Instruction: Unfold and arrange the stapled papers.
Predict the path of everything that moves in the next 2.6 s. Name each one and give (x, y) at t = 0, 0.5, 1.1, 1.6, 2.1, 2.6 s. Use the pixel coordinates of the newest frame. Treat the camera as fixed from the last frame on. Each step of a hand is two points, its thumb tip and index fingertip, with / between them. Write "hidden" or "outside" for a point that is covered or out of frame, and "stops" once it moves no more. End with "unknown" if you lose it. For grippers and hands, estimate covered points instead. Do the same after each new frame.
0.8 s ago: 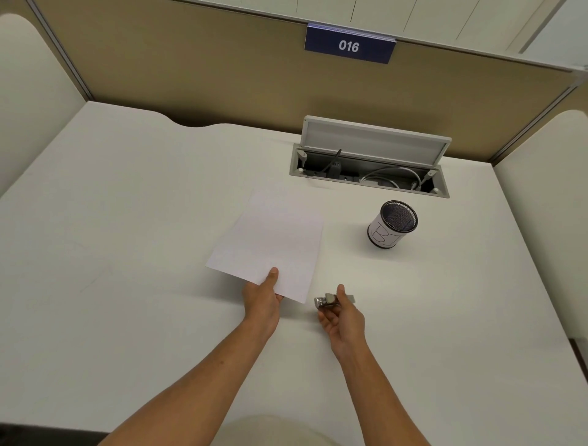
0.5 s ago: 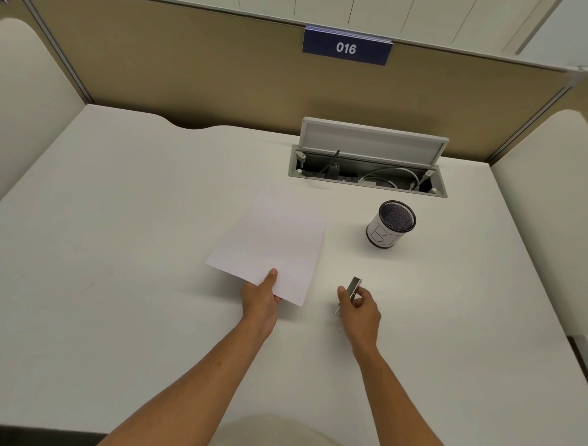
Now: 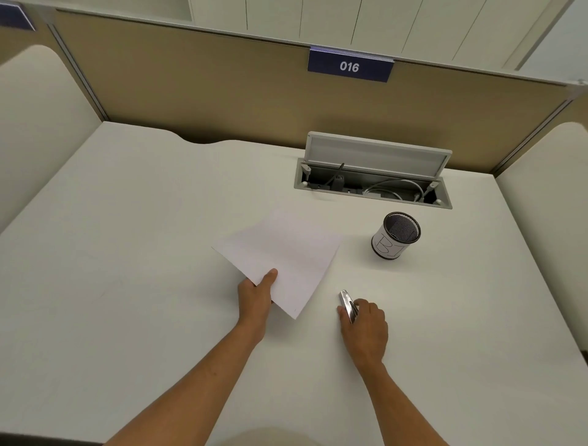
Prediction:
stapled white papers: (282, 256) (303, 238) (326, 213) (315, 229) (293, 266) (295, 270)
left hand: (274, 271)/(272, 265) (289, 232)/(289, 232) (297, 188)/(298, 185) (274, 217)/(274, 210) (255, 248)/(258, 255) (261, 254)/(252, 261)
right hand: (341, 309)/(355, 309) (349, 256)/(343, 238) (357, 220)/(355, 203) (349, 235)/(350, 226) (322, 260)/(330, 264) (323, 263)/(337, 254)

